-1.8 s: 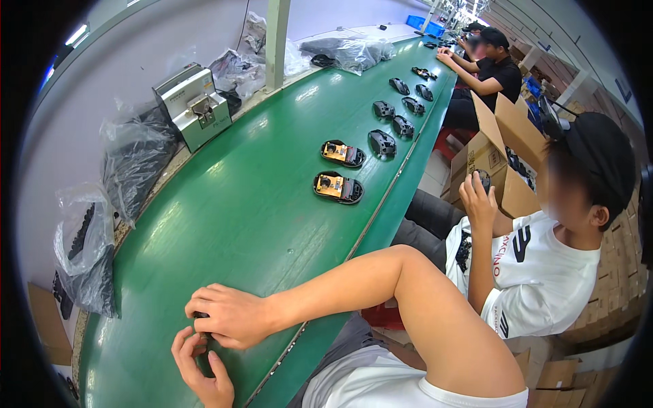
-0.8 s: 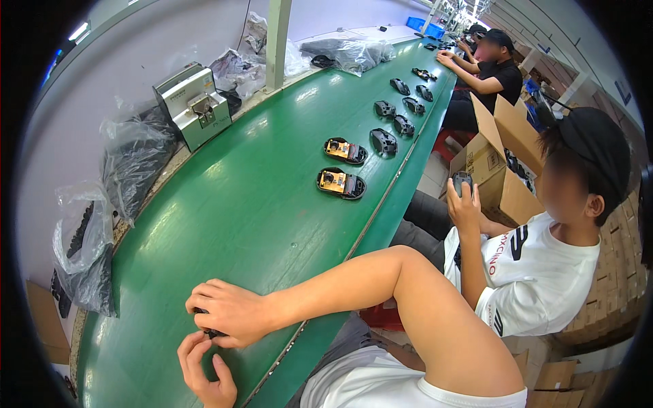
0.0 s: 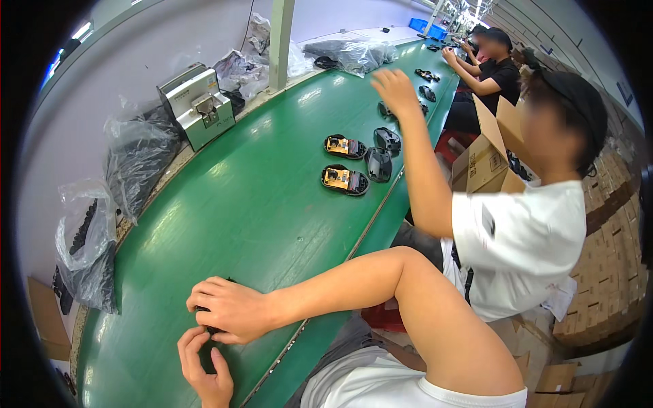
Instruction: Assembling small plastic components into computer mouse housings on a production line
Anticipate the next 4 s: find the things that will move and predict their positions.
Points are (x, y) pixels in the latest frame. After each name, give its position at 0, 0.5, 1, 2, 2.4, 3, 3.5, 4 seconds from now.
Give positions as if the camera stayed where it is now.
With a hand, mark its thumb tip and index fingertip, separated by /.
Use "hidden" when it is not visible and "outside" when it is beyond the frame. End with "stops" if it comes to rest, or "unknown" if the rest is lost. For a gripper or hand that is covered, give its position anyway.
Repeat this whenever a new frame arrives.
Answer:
open mouse base with circuit board: hidden hidden hidden (212, 386) (227, 382) (230, 359) (231, 363) (232, 365)
open mouse base with circuit board: hidden hidden hidden (180, 367) (189, 369) (194, 365) stops
open mouse base with circuit board: hidden hidden hidden (155, 375) (164, 379) (178, 370) stops
pile of black scroll wheels: (208, 328) (224, 323) (230, 312) (224, 312) (225, 318) (225, 311) stops
black scroll wheel: hidden hidden hidden hidden hidden (208, 323) (220, 348) (221, 351)
left hand: (211, 353)/(206, 337) (186, 331)/(179, 322) unknown
right hand: (218, 336)/(210, 324) (232, 327)/(222, 316) (233, 313)/(223, 304) (227, 314)/(218, 303) (224, 324)/(212, 313) (219, 319)/(204, 313) (231, 344)/(214, 337) (230, 350)/(215, 338)

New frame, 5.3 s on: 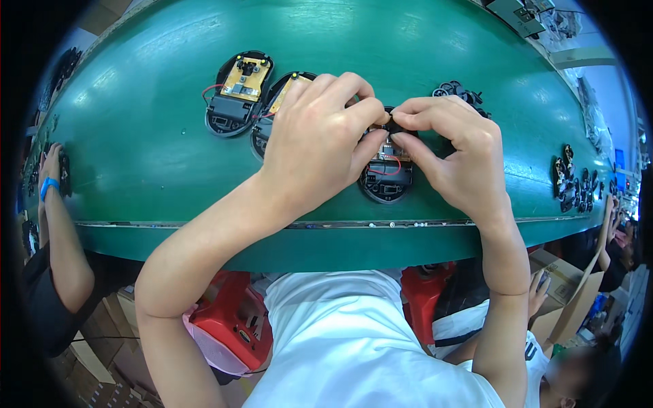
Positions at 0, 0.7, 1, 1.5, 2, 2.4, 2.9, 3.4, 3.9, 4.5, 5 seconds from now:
open mouse base with circuit board: (387, 160) (393, 160) (387, 163) (409, 164) stops
open mouse base with circuit board: (280, 110) (280, 110) (280, 110) (307, 120) (328, 133) (332, 136) (345, 143) (341, 149) (341, 153) (334, 158) (336, 163)
black scroll wheel: (393, 122) (395, 128) (387, 126) (408, 130) (408, 130) hidden hidden hidden hidden hidden hidden
black scroll wheel: hidden hidden hidden hidden (456, 111) (413, 115) (372, 101) (372, 111) (373, 120) (372, 149) (369, 143)
left hand: (373, 135)/(370, 121) (375, 138)/(376, 125) (370, 137)/(378, 120) (297, 100)/(313, 73) (327, 108)/(324, 78) (319, 114)/(325, 90) (331, 122)/(333, 102) (333, 126)/(337, 110) (335, 131)/(344, 112) (329, 130)/(340, 115) (324, 139)/(333, 123)
right hand: (403, 138)/(405, 121) (405, 137)/(404, 121) (397, 129)/(396, 109) (457, 131)/(460, 107) (459, 117)/(463, 105) (407, 121)/(412, 105) (367, 109)/(376, 92) (380, 126)/(369, 101) (380, 133)/(372, 109) (381, 157)/(373, 134) (375, 154)/(370, 131)

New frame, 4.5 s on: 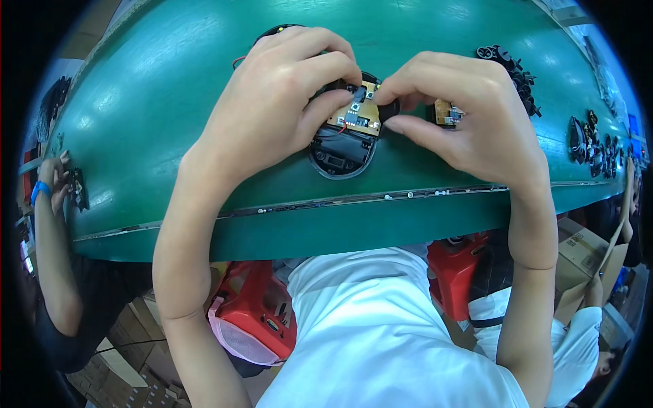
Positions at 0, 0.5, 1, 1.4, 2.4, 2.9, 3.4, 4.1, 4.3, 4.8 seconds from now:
open mouse base with circuit board: (348, 125) (351, 130) (359, 131) (362, 131) (373, 145) (381, 147) (392, 151) (396, 151) (398, 151) (402, 152)
black scroll wheel: (388, 109) (385, 104) (389, 100) (394, 98) (399, 95) (409, 86) (410, 97) (405, 122) stops
left hand: (338, 94)/(348, 76) (333, 104)/(341, 86) (353, 111)/(362, 74) (353, 108)/(362, 89) (349, 114)/(364, 98) (363, 128)/(382, 97) (378, 130)/(383, 101) (381, 131)/(385, 105) (381, 127)/(390, 107) (389, 116)/(381, 107)
right hand: (399, 119)/(388, 92) (392, 116)/(383, 90) (397, 112)/(385, 88) (401, 110)/(387, 84) (412, 110)/(406, 82) (418, 105)/(412, 76) (420, 107)/(408, 77) (415, 131)/(413, 105) (417, 130)/(419, 110) (423, 127)/(417, 114)

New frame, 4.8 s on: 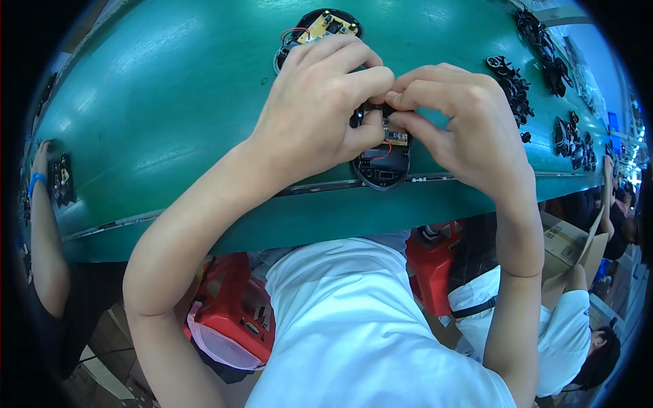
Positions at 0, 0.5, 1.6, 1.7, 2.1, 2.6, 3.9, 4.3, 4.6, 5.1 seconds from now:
open mouse base with circuit board: (383, 140) (399, 147) (443, 136) stops
open mouse base with circuit board: (317, 37) hidden (347, 47) (341, 49) (359, 81) (362, 81) (377, 86) (381, 86) (386, 84) (393, 72)
black scroll wheel: (388, 108) (405, 113) (450, 108) stops
black scroll wheel: hidden hidden hidden hidden (501, 70) (377, 50) (372, 57) (372, 59) (372, 57) (367, 63)
left hand: (369, 106)/(361, 97) (383, 104)/(383, 93) (312, 46)/(332, 19) (311, 54)/(323, 33) (298, 51)/(305, 42) (316, 73)/(324, 44) (353, 67)/(353, 55) (358, 61)/(360, 48) (361, 63)/(363, 51) (340, 62)/(349, 39)
right hand: (403, 116)/(397, 103) (406, 102)/(407, 91) (529, 93)/(529, 81) (520, 87)/(522, 72) (495, 71)/(497, 58) (391, 62)/(382, 38) (383, 63)/(383, 51) (382, 68)/(382, 55) (383, 62)/(386, 53) (490, 70)/(489, 51)

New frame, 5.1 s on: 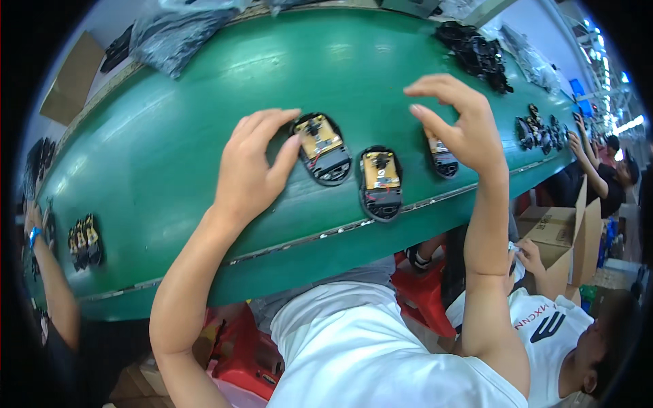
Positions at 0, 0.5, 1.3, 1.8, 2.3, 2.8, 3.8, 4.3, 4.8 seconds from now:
open mouse base with circuit board: (321, 149) (339, 151) (332, 157) (359, 159) (380, 158) (404, 157) stops
open mouse base with circuit board: (94, 240) (94, 240) (94, 240) (94, 240) (94, 240) (94, 240) hidden hidden (116, 226)
open mouse base with circuit board: (83, 244) (83, 244) (83, 244) (83, 244) (83, 244) (83, 244) hidden hidden (102, 233)
pile of black scroll wheels: (468, 118) (471, 119) (263, 73) (144, 174) (147, 169) stops
left hand: (293, 139)/(296, 117) (300, 156)/(309, 125) (326, 159)/(326, 129) (382, 184)/(363, 117) (368, 202)/(350, 171) (141, 276)/(133, 284) (89, 237)/(82, 220) (109, 220)/(95, 201) (116, 228)/(97, 214)
right hand: (418, 107)/(415, 89) (455, 135)/(490, 104) (266, 96)/(243, 67) (168, 190)/(130, 176) (168, 190)/(126, 158) (252, 286)/(202, 270) (244, 278)/(238, 257) (278, 251)/(266, 229) (143, 297)/(132, 285)

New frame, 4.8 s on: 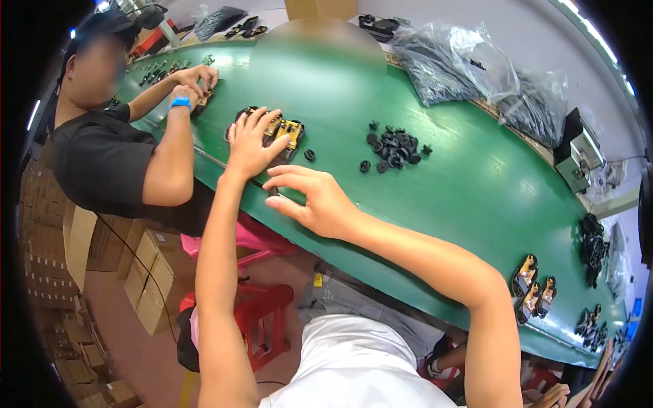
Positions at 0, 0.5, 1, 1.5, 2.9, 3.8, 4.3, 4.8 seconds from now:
open mouse base with circuit board: (287, 141) (301, 144) (409, 226) (430, 243) (447, 248) (452, 237) stops
open mouse base with circuit board: (267, 131) (271, 134) (374, 202) (413, 214) hidden (413, 224) (424, 232) (422, 237)
open mouse base with circuit board: (245, 122) (248, 128) (341, 192) hidden (373, 192) (373, 192) hidden hidden
black scroll wheel: (273, 192) (334, 161) (450, 227) (460, 222) (455, 230) (463, 237) stops
black scroll wheel: (426, 150) (426, 150) (426, 150) (426, 150) (426, 150) (449, 167) (451, 216) (442, 216)
left hand: (282, 141)/(274, 114) (302, 145)/(288, 117) (414, 228)/(395, 183) (401, 211)/(415, 197) (441, 231)/(444, 222) (401, 215)/(415, 201) (422, 218)/(429, 208) (421, 222)/(430, 211)
right hand: (278, 210)/(276, 192) (334, 169)/(334, 157) (447, 236)/(444, 217) (455, 232)/(461, 214) (453, 237)/(458, 224) (445, 170)/(445, 162) (455, 224)/(455, 212) (441, 228)/(446, 212)

